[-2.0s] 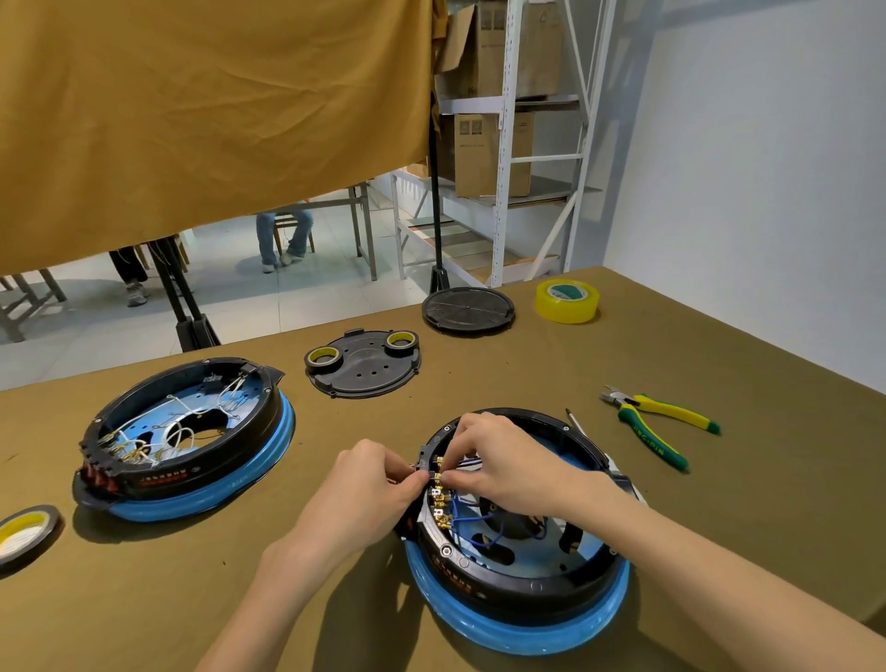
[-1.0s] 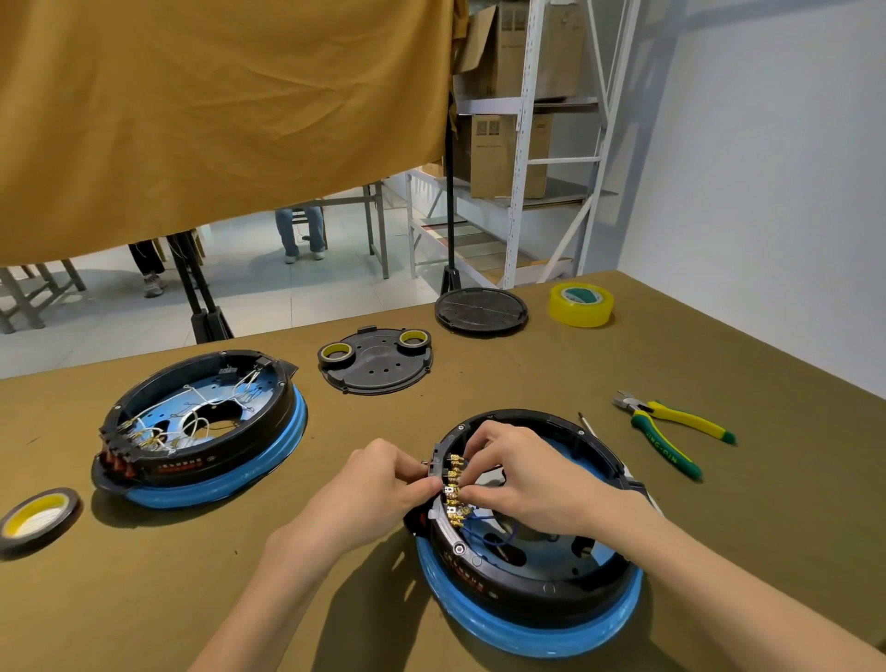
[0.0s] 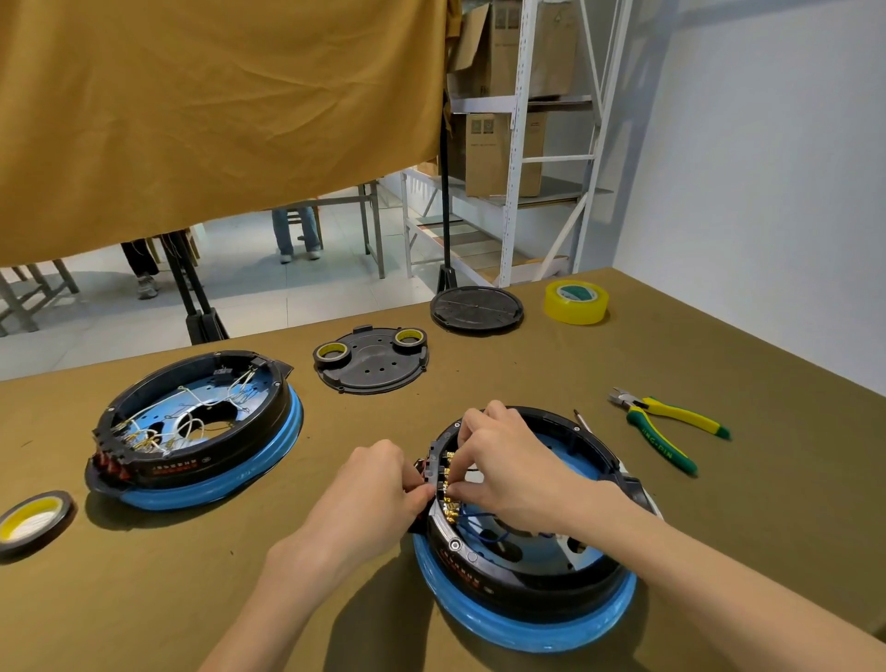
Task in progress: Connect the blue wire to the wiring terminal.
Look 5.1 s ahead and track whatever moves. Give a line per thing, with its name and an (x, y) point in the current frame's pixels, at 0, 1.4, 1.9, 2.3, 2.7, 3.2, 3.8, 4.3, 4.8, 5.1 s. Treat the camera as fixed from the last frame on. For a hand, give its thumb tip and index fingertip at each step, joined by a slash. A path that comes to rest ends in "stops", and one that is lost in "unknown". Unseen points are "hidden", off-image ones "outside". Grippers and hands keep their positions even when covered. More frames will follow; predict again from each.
round black and blue appliance base with blue wires: (526, 524) (528, 525) (530, 525) (533, 524) (541, 518) stops
left hand: (435, 476)/(430, 508) (434, 479)/(423, 515) (437, 482)/(432, 504) (441, 483)/(430, 510) (470, 493)/(442, 507) (465, 490)/(435, 520) (465, 489)/(447, 514) (464, 486)/(437, 528) (460, 481)/(434, 522) (482, 488)/(434, 471)
right hand: (438, 482)/(445, 483) (447, 486)/(462, 497) (452, 509)/(447, 502) (465, 511)/(457, 509) (481, 499)/(471, 500) (475, 493)/(470, 496) (482, 491)/(469, 492) (473, 495)/(475, 500) (467, 490)/(475, 497) (478, 498)/(471, 486)

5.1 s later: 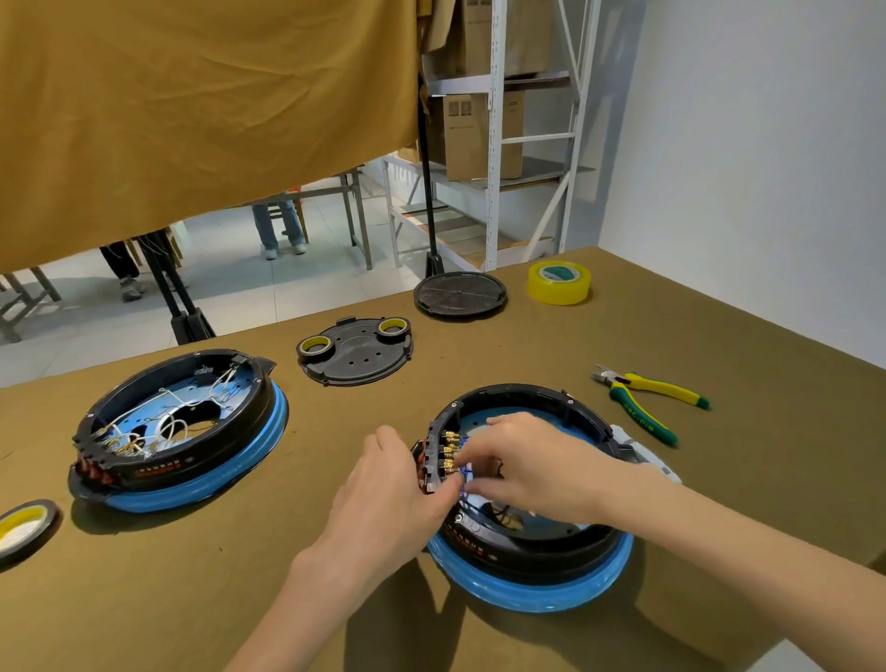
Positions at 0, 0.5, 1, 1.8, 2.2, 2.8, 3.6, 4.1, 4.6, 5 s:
round black and blue appliance base with blue wires: (526, 493) (527, 493) (529, 493) (526, 493) (526, 494) (529, 493) (526, 492) (520, 491) (503, 493) (500, 491)
left hand: (463, 471)/(416, 457) (479, 469)/(419, 404) (469, 472)/(420, 406) (471, 475)/(427, 403) (467, 449)/(425, 399) (474, 439)/(425, 395) (464, 435)/(444, 421) (459, 435)/(425, 405) (421, 483)/(432, 442) (449, 543)/(452, 481)
right hand: (459, 481)/(452, 470) (475, 453)/(466, 448) (477, 448)/(468, 451) (474, 448)/(464, 449) (484, 442)/(463, 450) (481, 420)/(472, 422) (467, 414)/(473, 436) (561, 409)/(560, 426) (525, 403)/(518, 402) (532, 406)/(521, 383)

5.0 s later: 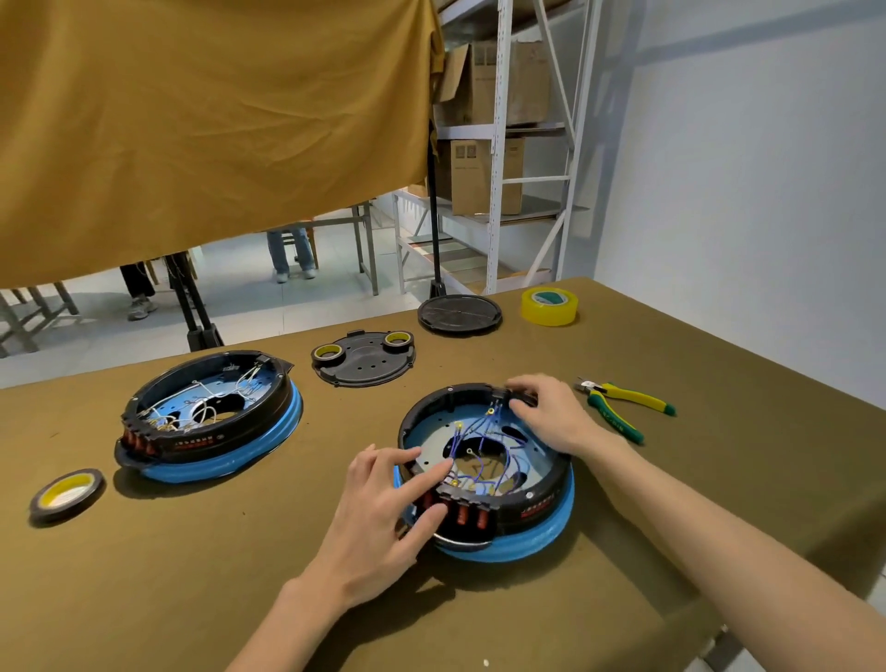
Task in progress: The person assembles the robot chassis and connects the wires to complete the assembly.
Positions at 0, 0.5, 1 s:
round black and blue appliance base with blue wires: (485, 468) (480, 460) (479, 444)
left hand: (439, 500)/(444, 454) (470, 498)/(435, 477) (479, 475)/(441, 465)
right hand: (516, 402)/(507, 383) (481, 501)/(495, 465) (490, 478)/(525, 458)

